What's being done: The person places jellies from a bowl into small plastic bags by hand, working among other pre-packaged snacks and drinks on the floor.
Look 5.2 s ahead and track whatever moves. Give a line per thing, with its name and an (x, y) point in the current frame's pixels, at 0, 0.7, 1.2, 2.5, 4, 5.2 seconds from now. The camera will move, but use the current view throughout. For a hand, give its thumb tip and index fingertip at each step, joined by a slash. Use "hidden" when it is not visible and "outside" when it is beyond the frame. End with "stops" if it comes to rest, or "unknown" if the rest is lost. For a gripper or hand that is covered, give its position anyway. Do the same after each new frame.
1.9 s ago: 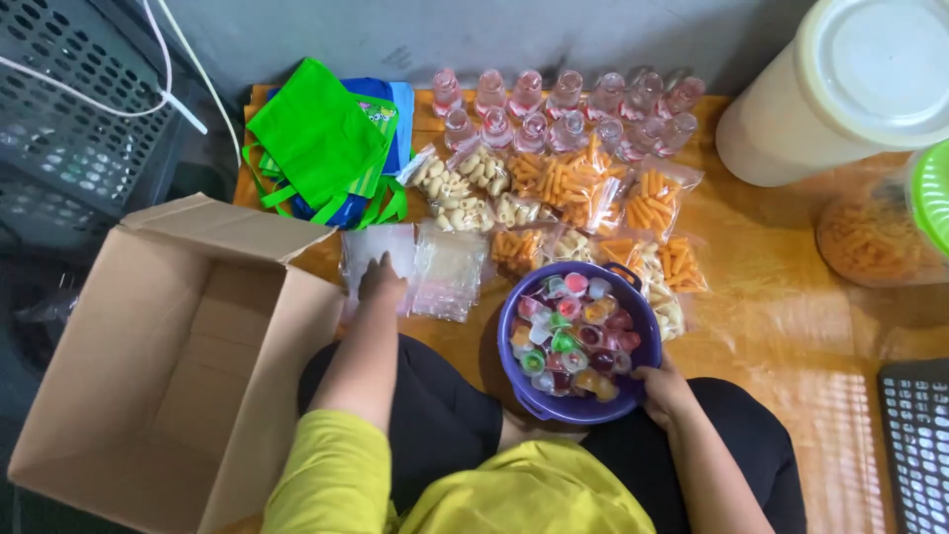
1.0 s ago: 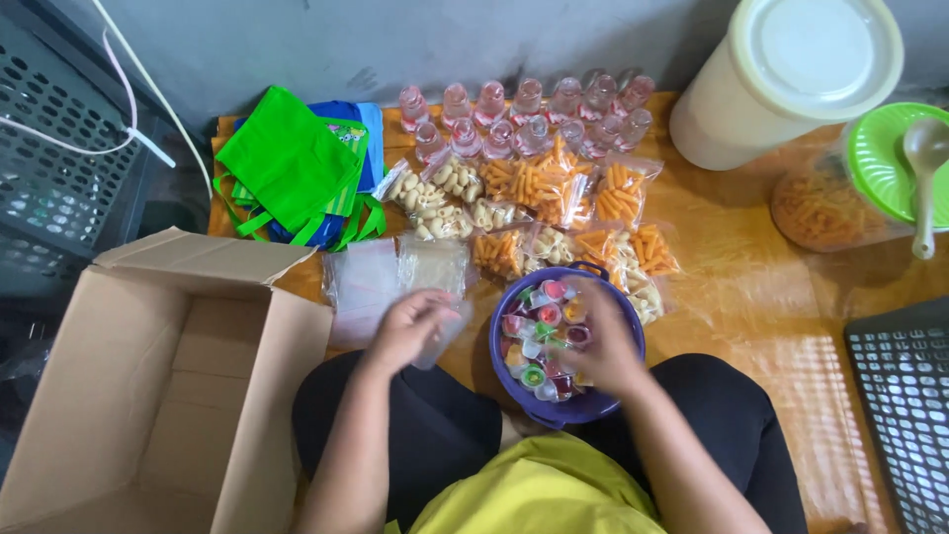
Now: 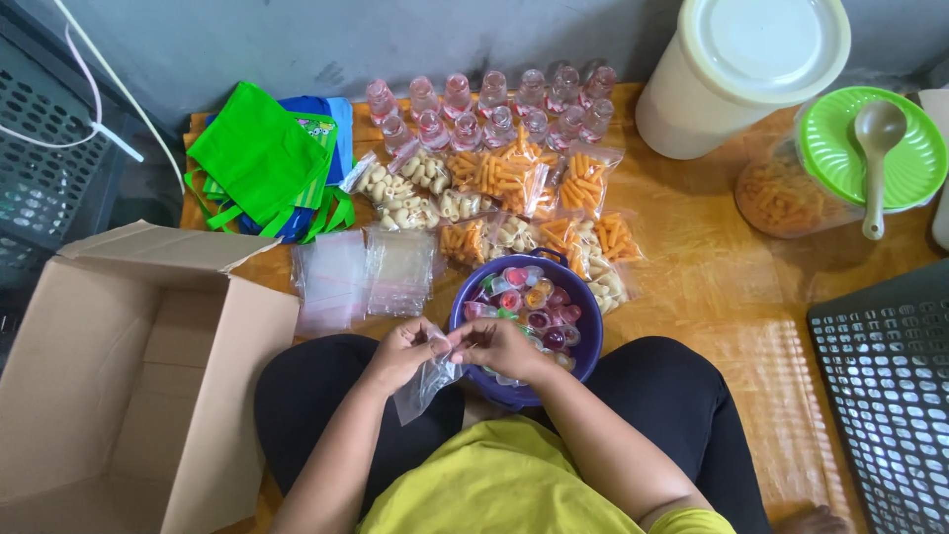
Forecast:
small clear zip bag: (427, 377) (449, 358) (443, 381) (471, 309) (436, 316) (468, 326)
left hand: (450, 346)/(441, 343) (443, 335)/(449, 329) (465, 371)/(471, 339) (475, 336)/(470, 298) (432, 308)/(442, 283) (486, 334)/(477, 312)
right hand: (454, 364)/(451, 343) (469, 344)/(470, 332) (464, 372)/(459, 366) (466, 312)/(478, 302) (483, 365)/(484, 342) (484, 326)/(483, 301)

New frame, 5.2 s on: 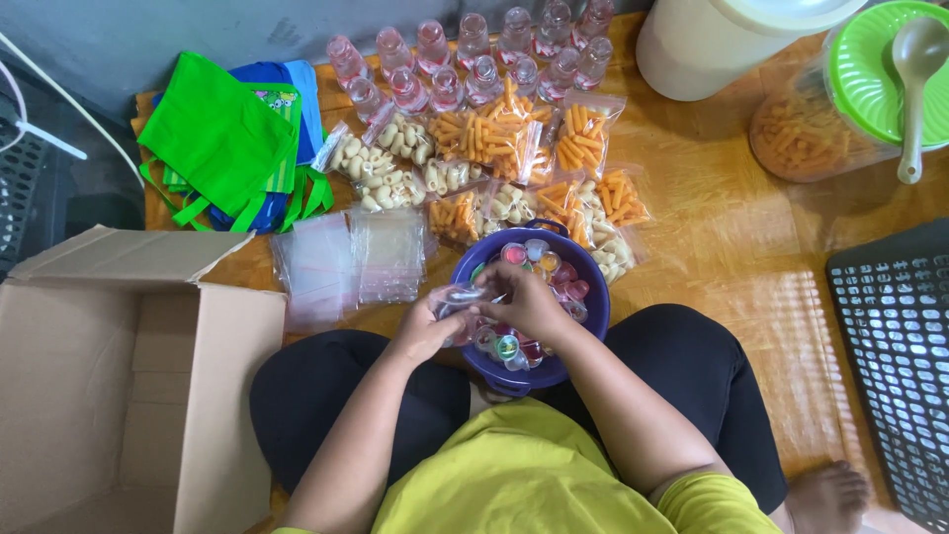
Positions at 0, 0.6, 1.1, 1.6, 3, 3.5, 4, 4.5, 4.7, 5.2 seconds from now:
small clear zip bag: (463, 313) (463, 314) (464, 310) (463, 310) (521, 181) stops
small clear zip bag: hidden hidden hidden hidden (319, 264) (422, 325) (451, 328) (452, 289) (432, 291) (397, 295)
left hand: (484, 317)/(472, 294) (463, 297)/(459, 292) (458, 295)/(456, 291) (453, 294)/(451, 294) (313, 292)/(318, 296) (417, 301)/(421, 297) (454, 326)/(450, 319) (452, 330)/(441, 298) (409, 302)/(401, 306) (376, 319)/(383, 302)
right hand: (480, 312)/(477, 284) (479, 304)/(478, 295) (475, 296)/(476, 291) (464, 298)/(469, 294) (524, 247)/(520, 240) (449, 329)/(449, 267) (465, 305)/(466, 287) (477, 280)/(479, 275) (474, 283)/(472, 279) (482, 278)/(477, 269)

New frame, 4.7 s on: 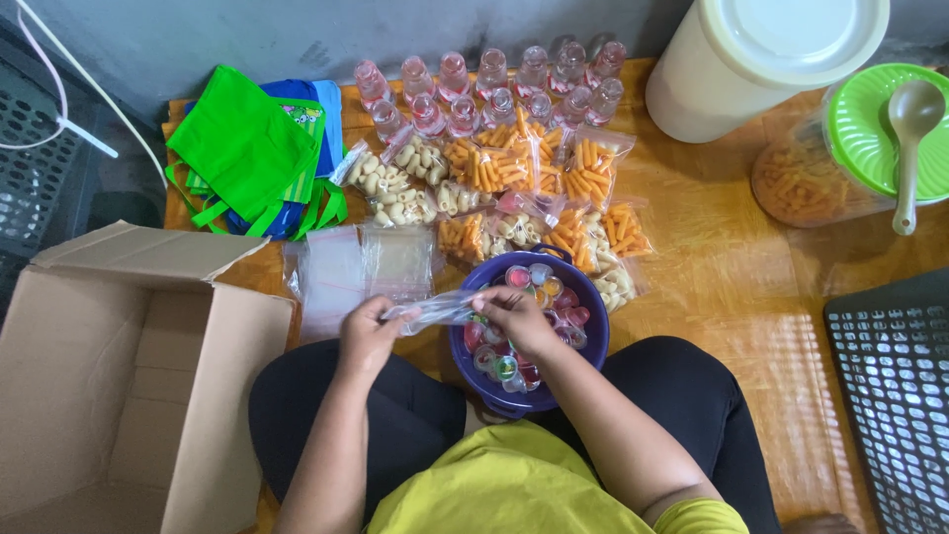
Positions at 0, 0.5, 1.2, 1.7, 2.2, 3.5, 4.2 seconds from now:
small clear zip bag: (434, 310) (400, 312) (400, 323) (429, 314) (436, 308) (437, 324) (449, 326)
left hand: (412, 319)/(404, 322) (378, 334)/(386, 318) (392, 332)/(388, 313) (378, 305)/(401, 318) (397, 336)/(392, 317) (455, 349)/(442, 300) (450, 346)/(452, 304)
right hand: (476, 304)/(474, 300) (483, 300)/(480, 292) (464, 324)/(462, 297) (472, 316)/(477, 310) (476, 309)/(484, 308) (512, 321)/(505, 299) (501, 323)/(496, 315)

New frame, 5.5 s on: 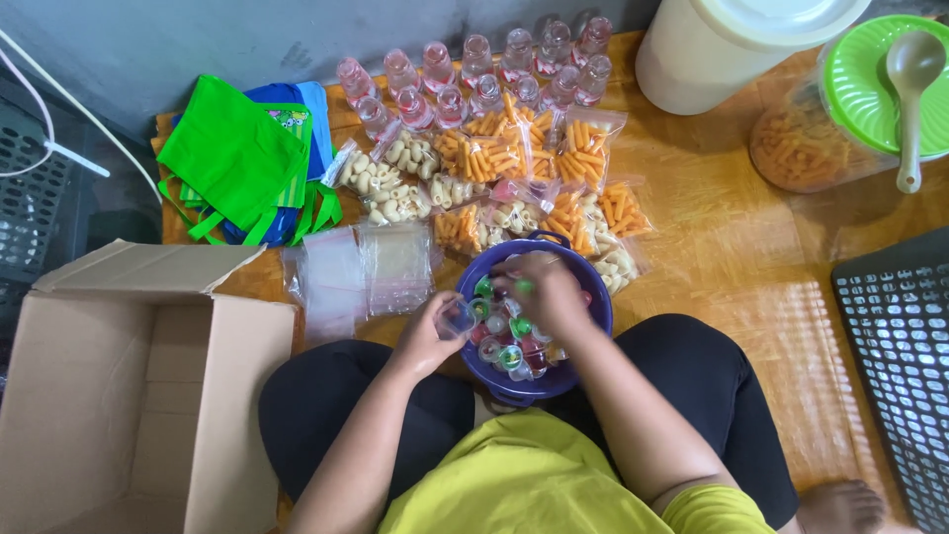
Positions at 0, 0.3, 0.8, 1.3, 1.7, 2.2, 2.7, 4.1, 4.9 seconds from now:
small clear zip bag: (454, 317) (455, 318) (456, 320) (443, 326) (452, 335) (458, 329) (466, 325) (477, 331) (553, 183)
green jelly cup: hidden hidden hidden (527, 286) (448, 335) (452, 331) (459, 329) (470, 338) hidden
left hand: (471, 340)/(462, 300) (470, 338)/(461, 298) (474, 341)/(468, 301) (463, 337)/(457, 292) (469, 355)/(468, 310) (481, 347)/(467, 318) (461, 318)/(459, 301) (453, 327)/(451, 328) (344, 312)/(314, 295)
right hand: (496, 283)/(496, 269) (554, 301)/(555, 297) (507, 289)/(508, 279) (520, 299)/(528, 278) (461, 335)/(459, 330) (472, 331)/(475, 319) (490, 317)/(493, 311) (479, 329)/(510, 325) (540, 238)/(537, 230)

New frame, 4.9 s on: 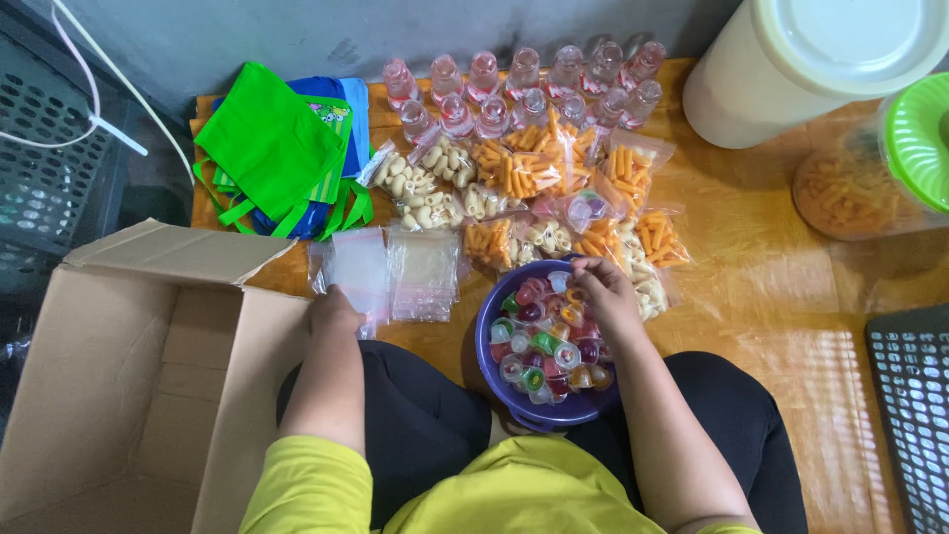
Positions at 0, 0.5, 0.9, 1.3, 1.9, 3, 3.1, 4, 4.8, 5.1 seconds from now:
small clear zip bag: (356, 285) (374, 316) (445, 364) (438, 342) (441, 353) (462, 340) (466, 341) (472, 338) (480, 342) (464, 346)
orange jelly cup: hidden hidden hidden hidden hidden hidden hidden (572, 316) (500, 348) (468, 362)
left hand: (364, 317)/(336, 296) (359, 294)/(370, 299) (389, 320)/(455, 358) (421, 329)/(425, 335) (453, 347)/(399, 359) (485, 363)/(473, 318) (485, 362)/(471, 316) (485, 353)/(482, 311) (491, 361)/(489, 321) (467, 352)/(473, 309)
right hand: (579, 271)/(576, 263) (526, 314)/(527, 283) (468, 366)/(469, 337) (463, 360)/(466, 348) (477, 353)/(468, 353) (551, 297)/(574, 290) (548, 297)/(570, 290) (567, 309)/(573, 301) (544, 317)/(544, 296) (537, 363)/(536, 339)

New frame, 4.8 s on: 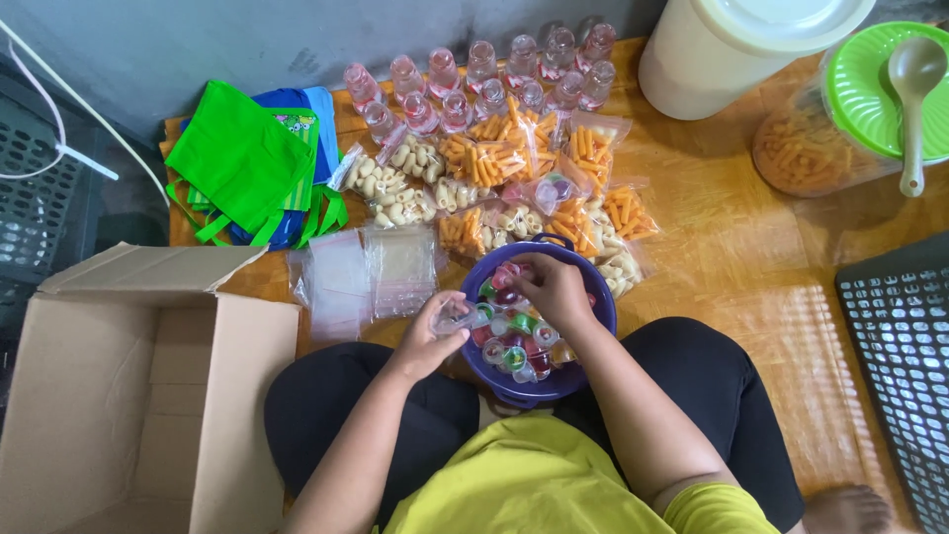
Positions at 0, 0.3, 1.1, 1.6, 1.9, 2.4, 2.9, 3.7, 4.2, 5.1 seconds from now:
small clear zip bag: (457, 317) (440, 323) (446, 331) (446, 333) (448, 338) (458, 333) (455, 334) (456, 322) (462, 324) (466, 322)
orange jelly cup: (477, 321) (446, 338) (450, 347) (451, 352) hidden hidden hidden hidden hidden hidden
green jelly cup: (522, 322) (519, 318) (443, 330) (442, 333) (445, 335) hidden hidden hidden hidden hidden
dark red jelly cup: hidden hidden hidden (516, 288) (460, 314) hidden hidden hidden hidden hidden
left hand: (468, 335)/(463, 297) (444, 328)/(446, 287) (453, 344)/(462, 300) (453, 347)/(463, 303) (459, 356)/(470, 309) (472, 365)/(463, 321) (472, 346)/(466, 331) (458, 316)/(454, 309) (471, 316)/(470, 312) (456, 313)/(456, 312)
right hand: (514, 285)/(512, 265) (516, 333)/(513, 311) (502, 301)/(518, 294) (511, 300)/(521, 282) (463, 325)/(464, 310) (476, 326)/(480, 327) (478, 334)/(482, 337) (484, 323)/(485, 314) (473, 322)/(475, 311) (478, 317)/(479, 312)

